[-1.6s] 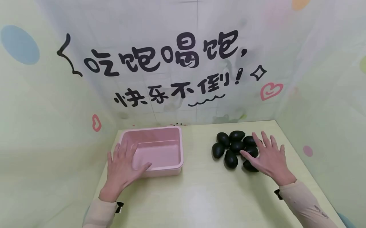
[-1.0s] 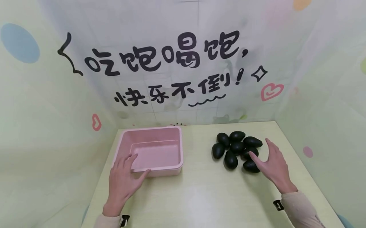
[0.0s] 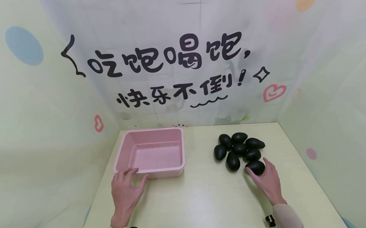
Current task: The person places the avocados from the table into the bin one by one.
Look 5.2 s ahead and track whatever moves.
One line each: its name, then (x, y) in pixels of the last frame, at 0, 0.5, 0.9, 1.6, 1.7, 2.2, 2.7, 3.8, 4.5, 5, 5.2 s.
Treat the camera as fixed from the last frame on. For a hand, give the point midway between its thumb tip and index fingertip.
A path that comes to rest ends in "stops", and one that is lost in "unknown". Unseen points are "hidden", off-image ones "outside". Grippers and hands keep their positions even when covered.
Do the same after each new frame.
dark green avocado: (255, 167) (255, 168) (255, 168) (255, 168) (255, 167) (255, 165) (255, 162) (253, 157) (250, 156) (247, 155) (247, 155)

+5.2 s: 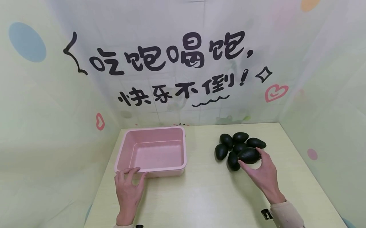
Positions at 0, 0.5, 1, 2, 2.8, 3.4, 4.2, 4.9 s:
dark green avocado: (249, 155) (245, 155) (242, 154) (238, 154) (233, 154) (228, 153) (221, 155) (217, 155)
right hand: (243, 155) (240, 154) (237, 154) (232, 154) (228, 154) (223, 153) (215, 155) (211, 155)

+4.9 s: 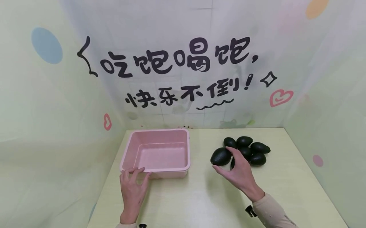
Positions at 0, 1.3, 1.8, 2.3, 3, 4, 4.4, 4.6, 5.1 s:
dark green avocado: (221, 157) (207, 154) (203, 152) (194, 150) (193, 150) (187, 150) (183, 151) (181, 150) (177, 149)
right hand: (215, 157) (202, 154) (198, 152) (191, 151) (188, 150) (181, 151) (178, 151) (176, 151) (170, 150)

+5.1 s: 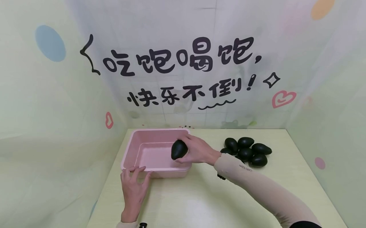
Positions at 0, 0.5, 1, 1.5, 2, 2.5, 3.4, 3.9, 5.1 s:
dark green avocado: (180, 149) (161, 163) stops
right hand: (172, 150) (171, 148) (174, 144) (180, 145) (183, 145) (186, 146) (191, 150) (195, 152) (208, 155)

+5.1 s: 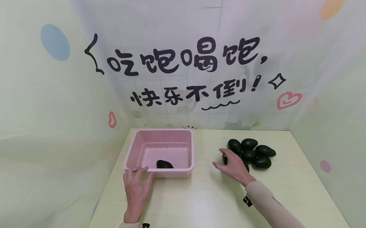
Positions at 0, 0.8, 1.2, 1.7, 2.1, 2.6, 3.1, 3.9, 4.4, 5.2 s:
dark green avocado: (245, 167) (245, 167) (245, 167) (245, 167) (242, 166) (242, 167) (243, 167) (243, 164) (245, 162) (242, 159)
right hand: (211, 156) (220, 157) (227, 157) (232, 161) (235, 164) (235, 165) (236, 165) (236, 163) (237, 161) (235, 159)

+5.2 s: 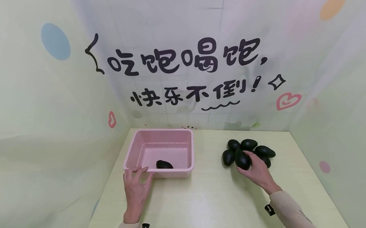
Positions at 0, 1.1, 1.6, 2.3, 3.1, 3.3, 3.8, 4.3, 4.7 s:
dark green avocado: (242, 160) (235, 158) (230, 156) (224, 155) (218, 154) (217, 155) (215, 154) (210, 151) (208, 150)
right hand: (235, 159) (227, 157) (223, 156) (216, 155) (210, 154) (209, 155) (207, 154) (203, 151) (200, 150)

